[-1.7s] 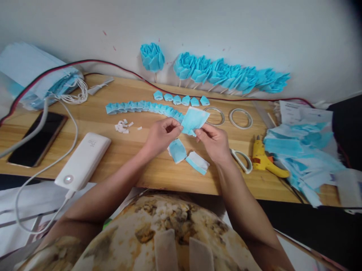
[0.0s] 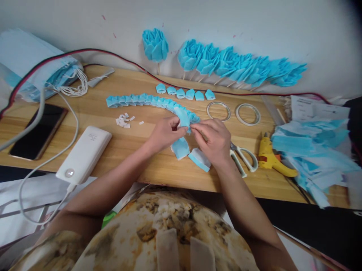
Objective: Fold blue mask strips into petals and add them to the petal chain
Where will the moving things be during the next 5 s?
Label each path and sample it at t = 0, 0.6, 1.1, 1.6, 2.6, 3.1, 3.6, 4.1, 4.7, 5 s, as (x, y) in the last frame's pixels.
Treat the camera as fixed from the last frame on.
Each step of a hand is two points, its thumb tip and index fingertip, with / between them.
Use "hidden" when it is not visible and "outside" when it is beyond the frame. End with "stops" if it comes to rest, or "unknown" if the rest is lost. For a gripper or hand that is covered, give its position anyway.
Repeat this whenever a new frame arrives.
blue mask square with white edge: (183, 118) (185, 119) (186, 119) (187, 117) (190, 114) (193, 113) (200, 109) (194, 111) (191, 114) (191, 114)
right hand: (193, 129)/(188, 129) (193, 129)/(189, 131) (195, 129)/(192, 132) (205, 118)/(198, 121) (197, 123)/(198, 126) (200, 121)/(202, 124) (204, 118)/(206, 123) (200, 121)/(202, 125) (197, 123)/(199, 126) (196, 124)/(198, 127)

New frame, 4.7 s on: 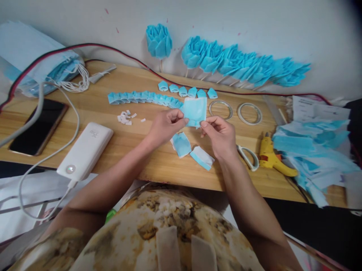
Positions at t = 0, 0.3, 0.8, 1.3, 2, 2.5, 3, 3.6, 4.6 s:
blue mask square with white edge: (195, 111) (194, 111) (200, 111) (192, 113) (198, 120) (194, 121) (197, 121) (195, 118) (192, 120)
left hand: (188, 120)/(179, 125) (187, 120)/(178, 124) (185, 108)/(183, 114) (194, 120)/(188, 123) (195, 122)/(187, 132) (193, 126)/(191, 111) (190, 120)/(190, 111) (190, 127)/(190, 108) (194, 130)/(199, 108)
right hand: (200, 121)/(201, 124) (199, 122)/(201, 125) (207, 118)/(208, 121) (200, 122)/(201, 126) (204, 121)/(204, 128) (201, 121)/(201, 129) (200, 122)/(200, 129) (209, 114)/(203, 122) (196, 127)/(194, 130)

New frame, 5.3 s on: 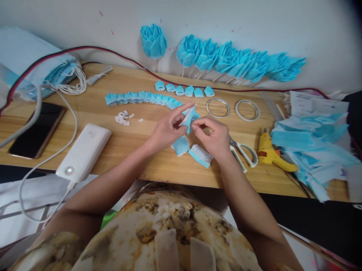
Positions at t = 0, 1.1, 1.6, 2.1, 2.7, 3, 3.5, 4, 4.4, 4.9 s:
left hand: (192, 129)/(196, 105) (184, 118)/(186, 122) (188, 122)/(188, 126) (190, 123)/(186, 131) (192, 124)/(187, 131) (191, 124)/(187, 131) (185, 119)/(187, 123) (187, 122)/(186, 128) (187, 125)/(181, 133) (191, 121)/(188, 126)
right hand: (193, 126)/(191, 129) (201, 120)/(198, 121) (194, 124)/(192, 128) (196, 125)/(193, 128) (195, 126)/(193, 129) (195, 126)/(193, 128) (202, 120)/(200, 121) (194, 124)/(190, 126) (194, 125)/(191, 128) (206, 112)/(197, 116)

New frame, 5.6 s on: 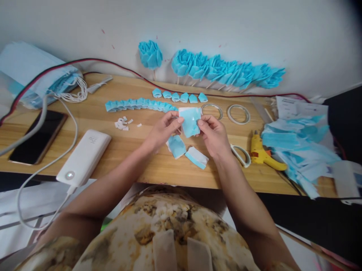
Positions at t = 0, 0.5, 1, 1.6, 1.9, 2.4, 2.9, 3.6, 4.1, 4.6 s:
blue mask square with white edge: (190, 120) (186, 121) (192, 118) (192, 118) (190, 118) (190, 119) (190, 118) (184, 125) (187, 129) (187, 128)
left hand: (187, 119)/(181, 120) (183, 123)/(177, 107) (177, 114)/(176, 114) (187, 126)/(183, 132) (187, 127)/(179, 134) (184, 126)/(176, 134) (181, 126)/(175, 133) (184, 120)/(180, 124) (186, 124)/(183, 128) (183, 118)/(176, 131)

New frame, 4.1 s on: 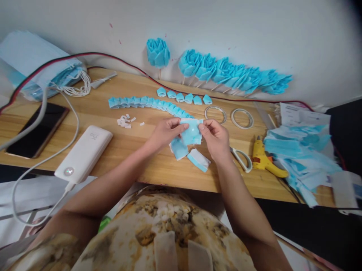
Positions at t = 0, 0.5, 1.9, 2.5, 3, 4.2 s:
blue mask square with white edge: (191, 131) (191, 130) (200, 124) (192, 118) (191, 118) (188, 117)
left hand: (191, 125)/(187, 129) (188, 119)/(180, 132) (192, 123)/(187, 135) (189, 125)/(181, 131) stops
right hand: (198, 124)/(199, 129) (200, 124)/(200, 128) (210, 118)/(207, 122) (197, 127)/(197, 117) (200, 125)/(197, 116) (196, 131)/(196, 135)

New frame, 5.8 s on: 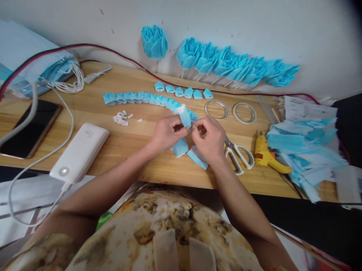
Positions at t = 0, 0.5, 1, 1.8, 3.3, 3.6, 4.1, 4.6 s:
blue mask square with white edge: (185, 116) (185, 112) (194, 115) (195, 116) (190, 123) (193, 121) (195, 120) (196, 120)
left hand: (186, 128)/(183, 133) (191, 124)/(186, 127) (191, 126)/(181, 135) (187, 121)/(173, 131) (184, 121)/(184, 106) (194, 125)/(189, 107) (192, 128)/(188, 104) (194, 117)/(189, 122)
right hand: (195, 127)/(195, 132) (210, 112)/(201, 118) (200, 117)/(200, 121) (202, 118)/(202, 122) (199, 118)/(198, 126) (203, 117)/(200, 125) (205, 115)/(203, 124) (206, 115)/(203, 123)

